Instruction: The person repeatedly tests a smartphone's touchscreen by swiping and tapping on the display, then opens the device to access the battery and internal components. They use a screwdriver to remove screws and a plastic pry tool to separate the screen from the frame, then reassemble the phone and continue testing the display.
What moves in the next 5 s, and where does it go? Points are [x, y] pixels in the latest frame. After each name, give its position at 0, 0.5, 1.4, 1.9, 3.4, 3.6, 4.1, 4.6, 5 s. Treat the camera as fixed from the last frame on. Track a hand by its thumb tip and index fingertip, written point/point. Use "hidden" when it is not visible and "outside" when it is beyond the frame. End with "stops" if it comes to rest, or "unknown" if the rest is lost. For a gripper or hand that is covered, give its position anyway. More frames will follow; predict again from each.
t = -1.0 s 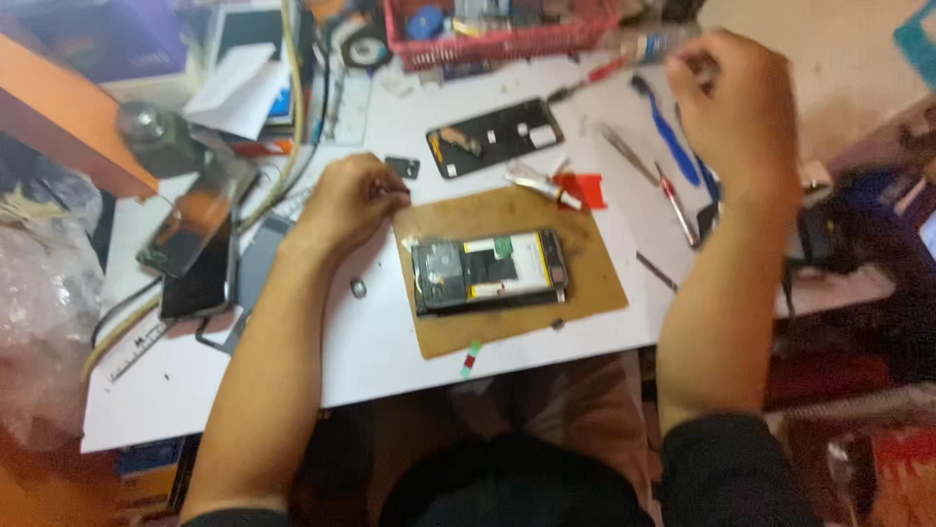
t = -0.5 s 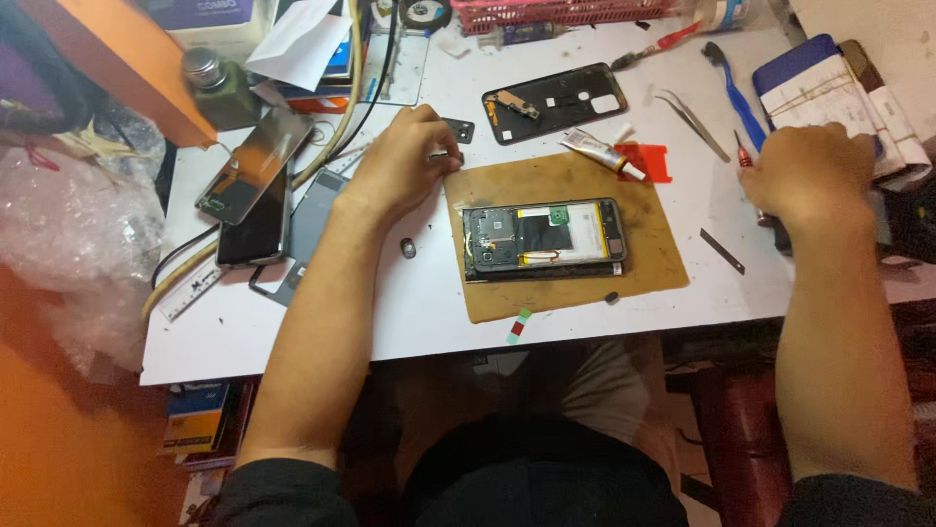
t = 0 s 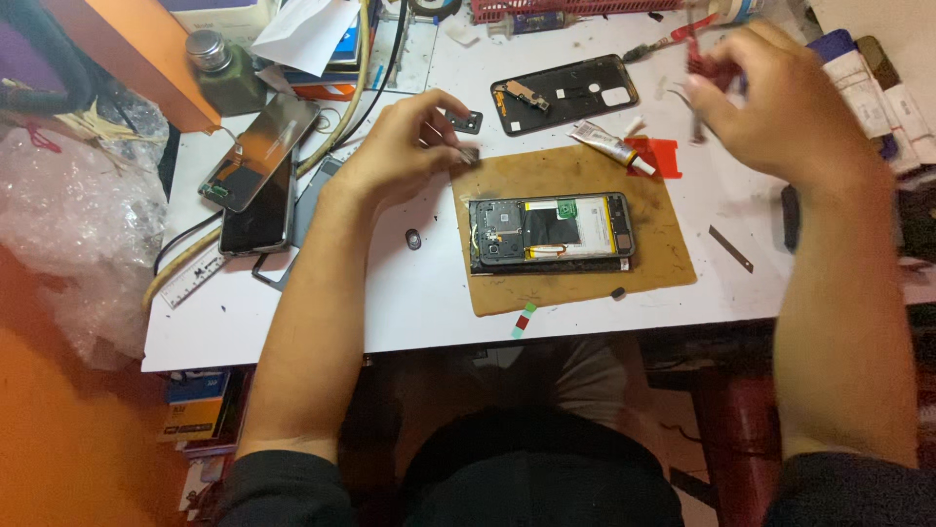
red and silver precision screwdriver: [695, 73] [611, 77] [575, 111] [575, 110] [601, 94] [600, 90] [597, 105] [593, 110] [549, 145]
left hand: [462, 166]/[468, 132] [481, 170]/[494, 174] [480, 173]/[475, 171] [479, 169]/[468, 167] [500, 143]/[503, 118] [512, 134]/[502, 103] [514, 137]/[512, 100] [520, 139]/[515, 102] [522, 195]/[527, 166]
right hand: [693, 92]/[710, 80] [613, 105]/[622, 92] [586, 139]/[592, 126] [585, 138]/[591, 126] [600, 101]/[605, 97] [620, 93]/[610, 87] [617, 102]/[632, 96] [609, 107]/[623, 99] [544, 135]/[549, 126]

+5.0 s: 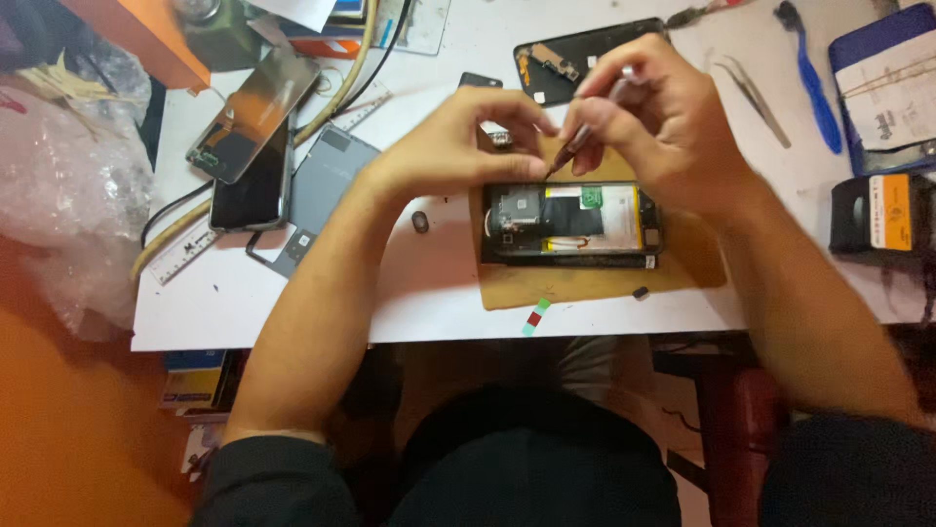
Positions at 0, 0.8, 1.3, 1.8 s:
red and silver precision screwdriver: [588, 127] [563, 160] hidden hidden
left hand: [546, 179]/[555, 146] [511, 206]/[503, 196] [514, 203]/[503, 195] [506, 199]/[504, 192]
right hand: [580, 113]/[588, 103] [549, 165]/[551, 155] [523, 186]/[575, 184] [522, 179]/[506, 162]

